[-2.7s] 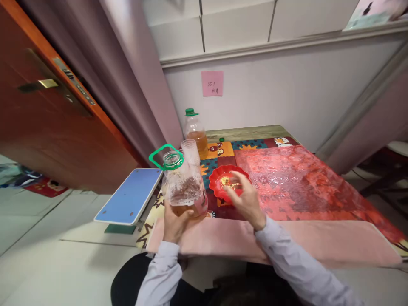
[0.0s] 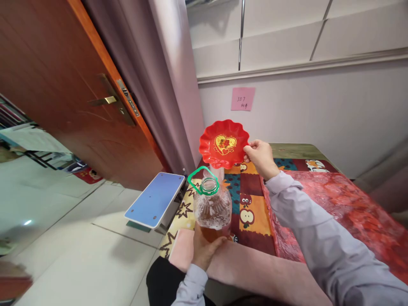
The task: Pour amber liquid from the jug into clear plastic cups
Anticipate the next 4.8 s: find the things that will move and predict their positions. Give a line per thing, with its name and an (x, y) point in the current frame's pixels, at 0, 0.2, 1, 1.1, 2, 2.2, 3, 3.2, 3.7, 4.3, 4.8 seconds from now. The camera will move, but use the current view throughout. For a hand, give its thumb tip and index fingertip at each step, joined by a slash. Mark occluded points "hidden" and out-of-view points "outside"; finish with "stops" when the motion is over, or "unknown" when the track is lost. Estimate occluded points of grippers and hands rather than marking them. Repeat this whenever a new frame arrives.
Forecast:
red scalloped plastic dish: (224, 144) (221, 143) (214, 144) (225, 141) (258, 201) (258, 202) stops
stack of clear plastic cups: (212, 172) (212, 172) (212, 172) (212, 172) (212, 172) (212, 172) (212, 172) (214, 174) (223, 175) (232, 166) (232, 165)
right hand: (244, 150)/(247, 147) (241, 150)/(243, 146) (238, 153)/(240, 150) (247, 153)/(251, 151) (277, 204)/(279, 211) (277, 205)/(280, 212) (225, 192)/(225, 177) (219, 194)/(218, 179) (221, 193)/(221, 180) (230, 180)/(233, 170) (234, 214)/(233, 194)

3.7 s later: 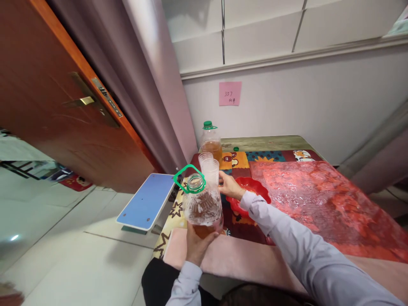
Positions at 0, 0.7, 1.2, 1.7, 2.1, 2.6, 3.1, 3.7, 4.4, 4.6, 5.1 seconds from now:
open plastic jug with green handle: (204, 208) (203, 209) (203, 209) (201, 196) (204, 192) stops
stack of clear plastic cups: (212, 173) (222, 163) stops
left hand: (217, 230)/(200, 218) (217, 231)/(201, 220) (217, 230)/(201, 215) (216, 216)/(206, 203) (214, 214)/(200, 201) (215, 215)/(200, 206) (213, 215)/(200, 206) (213, 214)/(200, 205) (258, 193)/(251, 198) (246, 167)/(252, 190) (239, 159)/(247, 188)
right hand: (212, 190)/(211, 177) (221, 177)/(224, 166) (224, 210)/(224, 190) (212, 216)/(217, 186) (220, 210)/(221, 189) (268, 198)/(268, 192) (267, 198)/(266, 193) (273, 197)/(272, 193) (275, 176)/(268, 197) (287, 156)/(269, 185) (288, 156)/(268, 184)

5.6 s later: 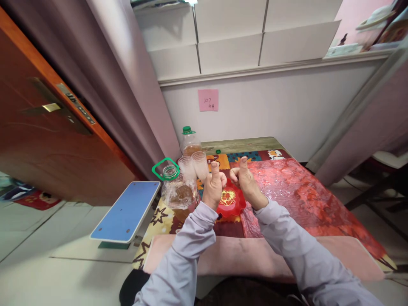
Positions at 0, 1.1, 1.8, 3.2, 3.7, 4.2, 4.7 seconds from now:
single clear plastic cup: hidden (200, 160) (222, 180) (228, 194) stops
left hand: (211, 163)/(221, 187) (220, 236)/(215, 247) (220, 235)/(215, 246) (226, 241)/(220, 216) (222, 238)/(217, 226) (166, 214)/(156, 204) (179, 209)/(178, 188)
right hand: (248, 157)/(237, 183) (202, 163)/(203, 166) (223, 182)/(228, 186) (234, 201)/(233, 197) (242, 200)/(240, 192) (189, 216)/(201, 193) (193, 214)/(200, 195)

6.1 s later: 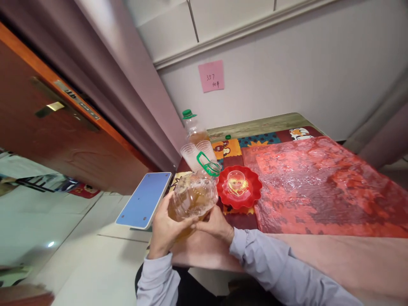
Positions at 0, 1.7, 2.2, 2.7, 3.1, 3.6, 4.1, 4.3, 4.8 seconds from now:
open plastic jug with green handle: (193, 197) (200, 197) stops
left hand: (196, 217)/(177, 192) (200, 210)/(185, 186) (201, 210)/(186, 186) (202, 210)/(187, 186) (201, 210)/(187, 187) (201, 210)/(188, 186) (202, 210)/(191, 184) stops
right hand: (187, 228)/(191, 205) (194, 219)/(194, 201) stops

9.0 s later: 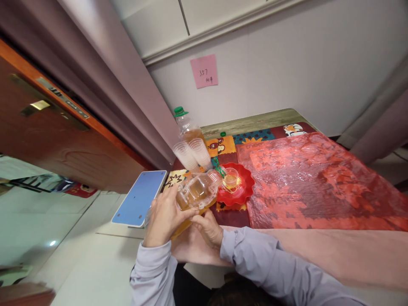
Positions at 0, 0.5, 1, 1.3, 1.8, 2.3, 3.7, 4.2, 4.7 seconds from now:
open plastic jug with green handle: (195, 195) (195, 195) (193, 193) (187, 194) (175, 198) (173, 201) hidden hidden (172, 202)
single clear plastic cup: (231, 179) (231, 179) (231, 179) (231, 179) (231, 179) (229, 180) (319, 130) (316, 131) (315, 133)
left hand: (194, 207)/(185, 183) (193, 207)/(185, 183) (197, 206)/(178, 182) (191, 209)/(171, 186) (182, 215)/(159, 195) (179, 212)/(158, 195) unknown
right hand: (186, 217)/(184, 201) (185, 217)/(184, 200) (187, 213)/(193, 195) (183, 217)/(193, 195) (182, 226)/(185, 200) (225, 195)/(226, 191) (313, 128)/(328, 125) (309, 128)/(327, 124) (306, 127)/(335, 120)

